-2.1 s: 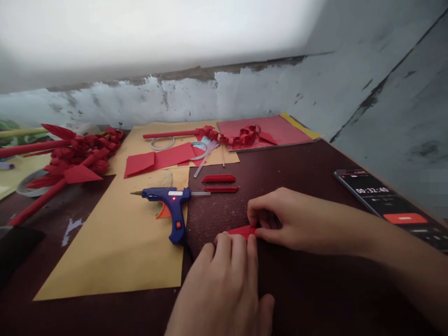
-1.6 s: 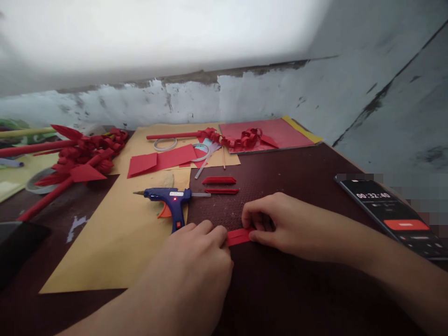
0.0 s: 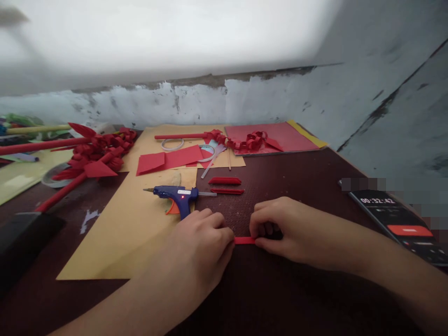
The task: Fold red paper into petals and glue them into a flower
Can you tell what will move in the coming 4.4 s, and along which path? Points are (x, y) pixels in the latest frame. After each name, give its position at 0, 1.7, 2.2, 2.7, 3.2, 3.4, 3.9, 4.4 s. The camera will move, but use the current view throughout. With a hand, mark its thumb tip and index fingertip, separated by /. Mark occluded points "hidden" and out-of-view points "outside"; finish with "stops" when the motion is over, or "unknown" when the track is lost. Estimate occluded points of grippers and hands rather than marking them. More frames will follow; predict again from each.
folded red paper strip: (242, 241) (223, 194) (228, 190) (226, 189) (230, 189) (230, 189) (232, 190) (229, 192)
right hand: (265, 240)/(263, 248) (241, 199)/(235, 203) (245, 195)/(243, 194) (247, 192)/(238, 191) (251, 191)/(243, 192) (252, 190)/(244, 190) (252, 190)/(241, 189) (247, 192)/(233, 192)

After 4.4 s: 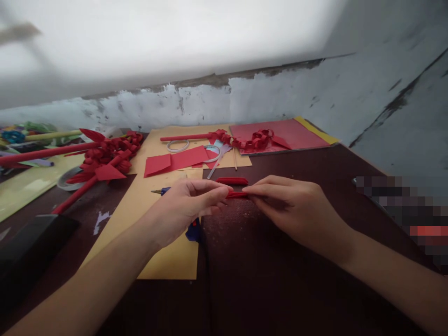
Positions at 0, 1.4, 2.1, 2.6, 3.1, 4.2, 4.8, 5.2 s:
folded red paper strip: (237, 194) (238, 185) (238, 178) (238, 178) (238, 179) (241, 185) (242, 189) (241, 192)
folded red paper strip: (237, 196) (238, 187) (239, 179) (238, 179) (238, 180) (241, 186) (243, 190) (241, 193)
left hand: (233, 188)/(234, 192) (227, 181)/(222, 176) (219, 182)/(218, 177) (214, 181)/(218, 177) (211, 182)/(217, 180) (223, 191)/(227, 188) (229, 195)/(234, 191) (232, 199)/(235, 192)
right hand: (255, 193)/(241, 193) (253, 193)/(247, 183) (258, 181)/(256, 171) (259, 183)/(255, 173) (258, 183)/(252, 175) (260, 180)/(259, 177) (260, 180)/(260, 181) (256, 185)/(254, 187)

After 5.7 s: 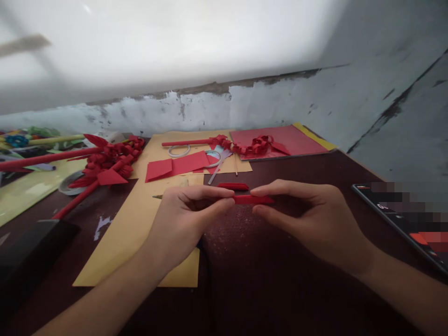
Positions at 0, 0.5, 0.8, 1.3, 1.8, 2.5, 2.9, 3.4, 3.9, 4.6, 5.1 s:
folded red paper strip: (246, 200) (246, 201) (248, 196) (246, 190) (247, 189) (245, 188) (245, 188) (246, 189) (246, 190) (246, 203) (237, 224)
folded red paper strip: (246, 201) (246, 202) (248, 197) (246, 191) (247, 190) (245, 189) (245, 189) (246, 190) (246, 191) (246, 204) (237, 225)
left hand: (238, 200)/(237, 195) (238, 204)/(239, 198) (238, 201)/(238, 196) (230, 195)/(229, 187) (229, 194)/(226, 189) (226, 192)/(220, 187) (222, 191)/(221, 189) (222, 192)/(222, 190) (222, 195)/(224, 193) (234, 210)/(236, 207) (243, 223)/(243, 225)
right hand: (252, 207)/(251, 196) (252, 206)/(251, 196) (256, 200)/(260, 190) (261, 192)/(265, 187) (263, 192)/(271, 187) (262, 192)/(270, 190) (262, 192)/(269, 189) (262, 193)/(269, 191) (262, 193)/(269, 193) (256, 202)/(253, 204) (248, 223)/(248, 221)

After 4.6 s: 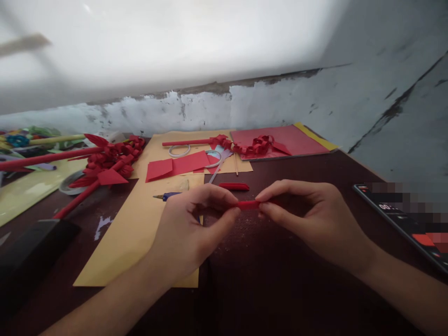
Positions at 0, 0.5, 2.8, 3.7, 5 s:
folded red paper strip: (247, 203) (238, 224) (243, 206) (251, 208) (200, 200)
folded red paper strip: (247, 204) (238, 225) (243, 206) (251, 208) (200, 200)
left hand: (236, 210)/(238, 207) (244, 224)/(245, 225) unknown
right hand: (258, 202)/(255, 204) (249, 223)/(249, 222) (252, 208)/(242, 200) (247, 209)/(247, 206) (229, 163)/(234, 156)

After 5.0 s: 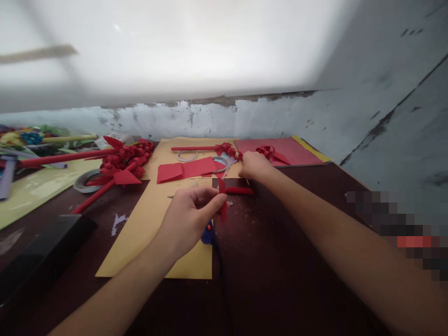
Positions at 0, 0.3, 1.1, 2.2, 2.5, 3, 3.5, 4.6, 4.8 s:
folded red paper strip: (223, 200) (228, 200) (236, 200) (247, 203) (246, 202) (237, 203) (236, 201) (236, 206) (237, 206)
folded red paper strip: (223, 200) (228, 200) (236, 200) (247, 203) (246, 202) (237, 203) (236, 201) (236, 206) (237, 206)
wooden skewer: (241, 162) (245, 165) (257, 166) (264, 172) (266, 170) (285, 185) (281, 188) (293, 191) (296, 192)
left hand: (229, 194)/(226, 210) (236, 198)/(234, 209) (241, 202)/(241, 210) (246, 208)/(250, 210) (244, 207)/(244, 210) (244, 204)/(240, 215) (244, 203)/(237, 200) (235, 187)/(239, 198) (240, 197)/(237, 199)
right hand: (237, 170)/(241, 164) (242, 171)/(245, 164) (265, 179)/(272, 179) (245, 205)/(242, 201) (255, 191)/(249, 200) (262, 181)/(253, 194) (251, 193)/(248, 197) stops

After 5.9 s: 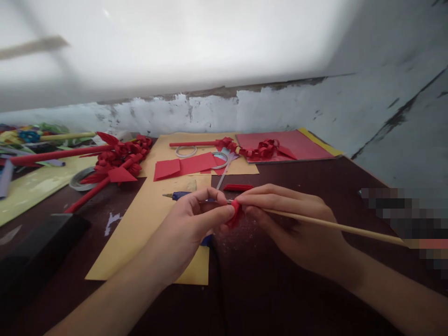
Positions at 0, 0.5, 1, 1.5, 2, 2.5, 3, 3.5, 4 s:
folded red paper strip: (235, 208) (235, 211) (234, 202) (233, 200) (242, 214) (247, 214) (250, 219) (249, 218) (252, 221)
folded red paper strip: (235, 208) (235, 211) (234, 202) (233, 200) (239, 207) (247, 216) (250, 221) (249, 220) (252, 223)
wooden skewer: (308, 219) (325, 246) (325, 261) (288, 265) (239, 207) (257, 206) (262, 206) (264, 208) (268, 210)
left hand: (242, 206)/(228, 205) (242, 204)/(234, 213) (240, 202)/(231, 203) (238, 198)/(238, 199) (244, 215)/(242, 213) (255, 220)/(246, 215) (258, 226)/(248, 219) (256, 225)/(245, 222) (259, 225)/(250, 219)
right hand: (250, 209)/(234, 204) (254, 211)/(234, 210) (257, 214)/(236, 208) (258, 209)/(239, 213) (237, 220)/(240, 218) (256, 210)/(250, 211) (260, 208)/(249, 218) (251, 219)/(254, 216) (255, 218)/(254, 218)

